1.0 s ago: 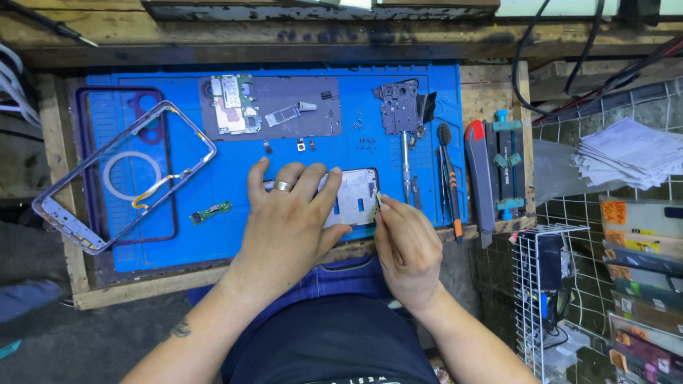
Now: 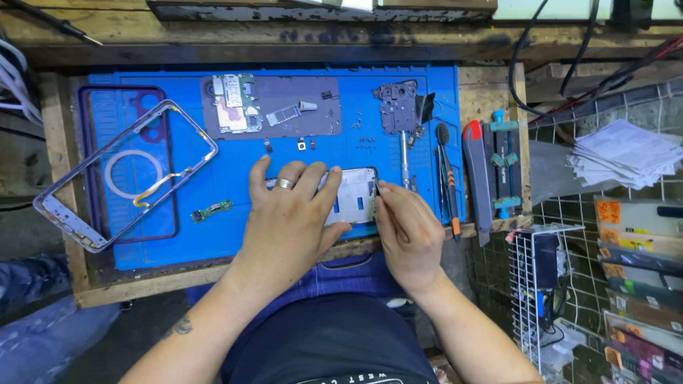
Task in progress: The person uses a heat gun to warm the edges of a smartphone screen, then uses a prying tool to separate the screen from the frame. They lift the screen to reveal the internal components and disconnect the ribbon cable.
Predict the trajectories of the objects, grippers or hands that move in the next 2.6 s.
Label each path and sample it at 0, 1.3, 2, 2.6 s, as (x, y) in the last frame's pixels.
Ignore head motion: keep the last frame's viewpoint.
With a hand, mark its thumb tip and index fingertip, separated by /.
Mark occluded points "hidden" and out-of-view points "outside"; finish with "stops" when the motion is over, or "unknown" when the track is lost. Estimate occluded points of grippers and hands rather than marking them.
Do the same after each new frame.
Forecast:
bubble-wrapped package with black markings: hidden (67, 230) (67, 230) (62, 212)
small thin metal prying tool: (378, 190) (377, 186) (360, 191) (374, 188)
left hand: (345, 230)/(338, 173) (344, 231)/(335, 172) (312, 265)/(290, 220) (41, 278)/outside
right hand: (380, 199)/(384, 190) (379, 197)/(382, 187) (364, 200)/(368, 189) (375, 201)/(380, 189)

